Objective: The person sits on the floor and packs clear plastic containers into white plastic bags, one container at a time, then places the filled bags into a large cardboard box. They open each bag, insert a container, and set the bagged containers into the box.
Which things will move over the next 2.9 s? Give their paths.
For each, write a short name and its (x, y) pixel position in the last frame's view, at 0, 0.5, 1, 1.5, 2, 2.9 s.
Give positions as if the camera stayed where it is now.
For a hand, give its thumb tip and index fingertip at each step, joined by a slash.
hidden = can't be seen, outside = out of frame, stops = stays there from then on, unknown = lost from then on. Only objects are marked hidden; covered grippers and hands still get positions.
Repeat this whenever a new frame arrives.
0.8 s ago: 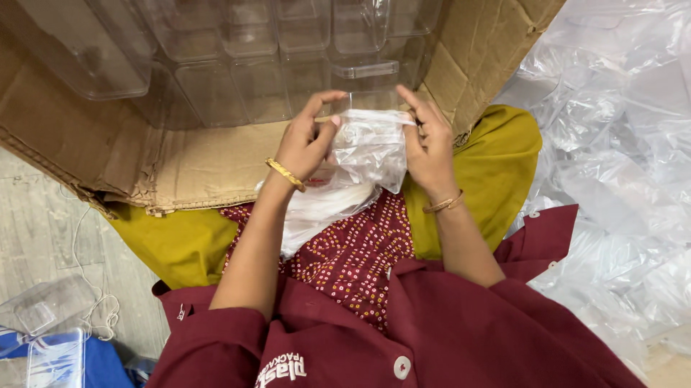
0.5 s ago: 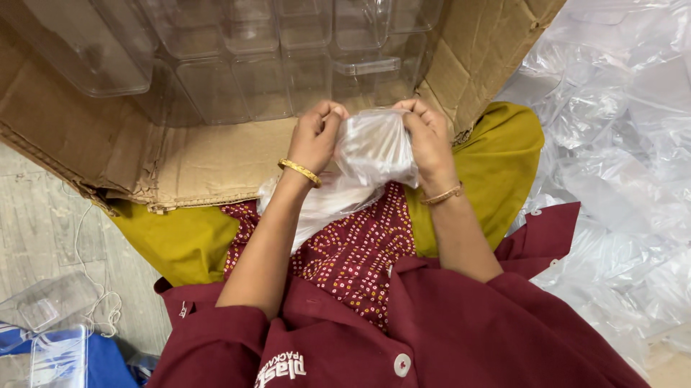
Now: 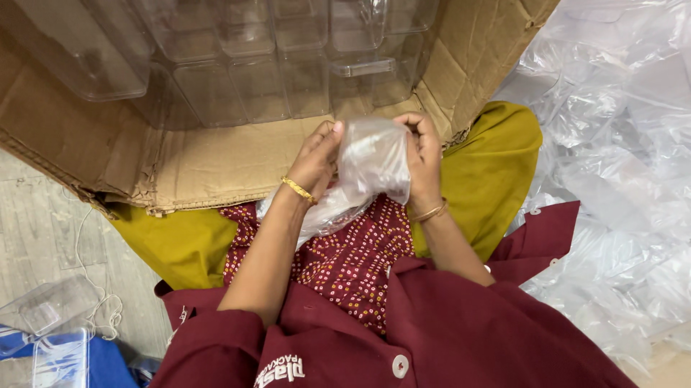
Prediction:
translucent white plastic bag: (374, 160) (412, 186) (418, 185) (473, 188) (576, 105) (576, 105)
clear plastic container: (374, 142) (409, 143) (410, 145) (475, 175) (575, 103) (575, 103)
clear plastic container: (365, 85) (365, 85) (365, 85) (365, 85) (365, 85) (382, 94)
left hand: (340, 128)/(342, 139) (365, 140)/(364, 141) (384, 172)/(376, 166) (342, 100)/(342, 99) (293, 93)/(298, 94) (343, 107)/(335, 80)
right hand: (404, 129)/(401, 121) (439, 136)/(449, 123) (441, 131)/(443, 124) (513, 109)/(519, 98) unknown

